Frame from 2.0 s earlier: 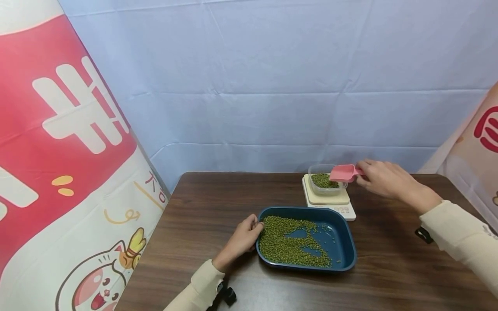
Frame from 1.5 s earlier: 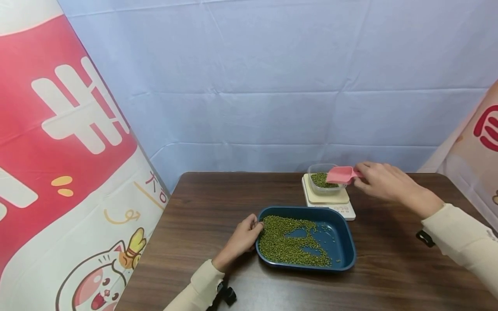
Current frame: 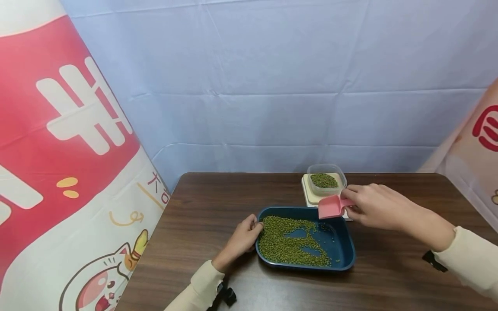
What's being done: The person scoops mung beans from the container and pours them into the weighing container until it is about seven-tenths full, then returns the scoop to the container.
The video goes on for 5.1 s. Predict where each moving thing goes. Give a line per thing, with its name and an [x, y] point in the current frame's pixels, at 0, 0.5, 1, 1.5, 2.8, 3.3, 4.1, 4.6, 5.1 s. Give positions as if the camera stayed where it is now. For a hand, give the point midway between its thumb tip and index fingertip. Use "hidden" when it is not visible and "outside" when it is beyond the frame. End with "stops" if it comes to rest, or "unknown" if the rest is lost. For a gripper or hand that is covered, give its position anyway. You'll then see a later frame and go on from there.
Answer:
pink plastic scoop: [331, 207] [332, 219] [333, 228] [331, 235] [319, 240] [313, 241] [304, 242] [298, 242] [293, 242]
right hand: [351, 207] [351, 219] [350, 227] [347, 233] [334, 238] [328, 239] [317, 241] [311, 241] [306, 240]

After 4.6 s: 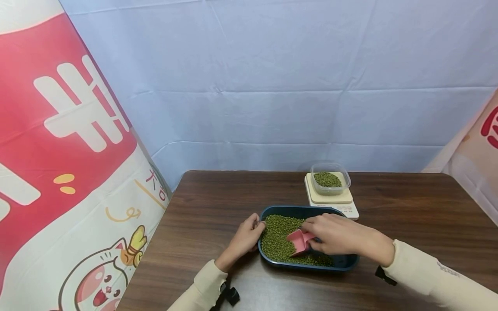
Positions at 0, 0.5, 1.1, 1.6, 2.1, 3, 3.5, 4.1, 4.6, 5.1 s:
pink plastic scoop: [300, 241] [295, 240] [289, 239] [284, 238] [283, 239] [281, 238] [280, 238] [282, 237] [285, 232] [290, 227]
right hand: [313, 240] [309, 239] [301, 238] [295, 239] [294, 239] [295, 239] [297, 238] [299, 236] unknown

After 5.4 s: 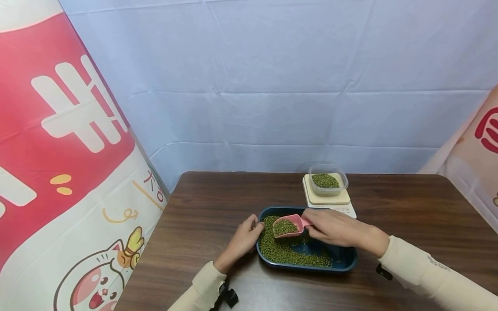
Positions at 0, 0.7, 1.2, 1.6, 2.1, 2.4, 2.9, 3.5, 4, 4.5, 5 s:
pink plastic scoop: [290, 225] [297, 223] [303, 219] [310, 213] [317, 208] [322, 203] [329, 196] [336, 188] [342, 182] [349, 180] [351, 179]
right hand: [312, 227] [319, 225] [326, 221] [332, 216] [338, 210] [342, 203] [350, 199] [357, 192] [364, 187] [370, 186] [373, 185]

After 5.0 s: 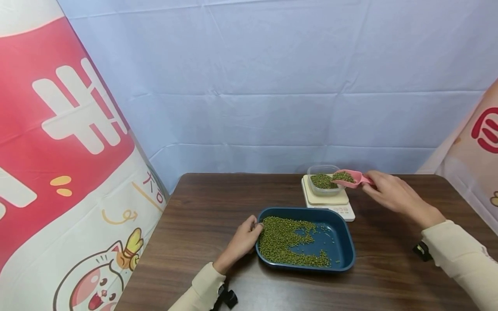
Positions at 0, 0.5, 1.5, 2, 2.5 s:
right hand: [371, 185] [369, 183] [370, 181] [369, 176] [363, 176]

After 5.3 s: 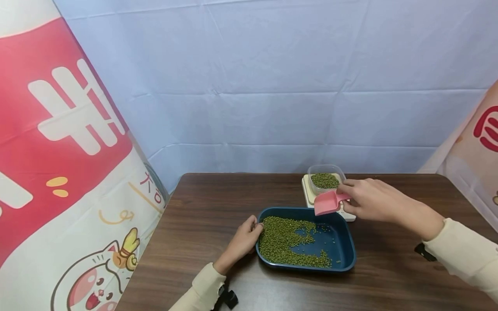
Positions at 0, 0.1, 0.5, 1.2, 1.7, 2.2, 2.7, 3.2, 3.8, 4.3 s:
pink plastic scoop: hidden [327, 204] [332, 216] [338, 230] [337, 236] [332, 240] [324, 241] [314, 240] [312, 240] [308, 242]

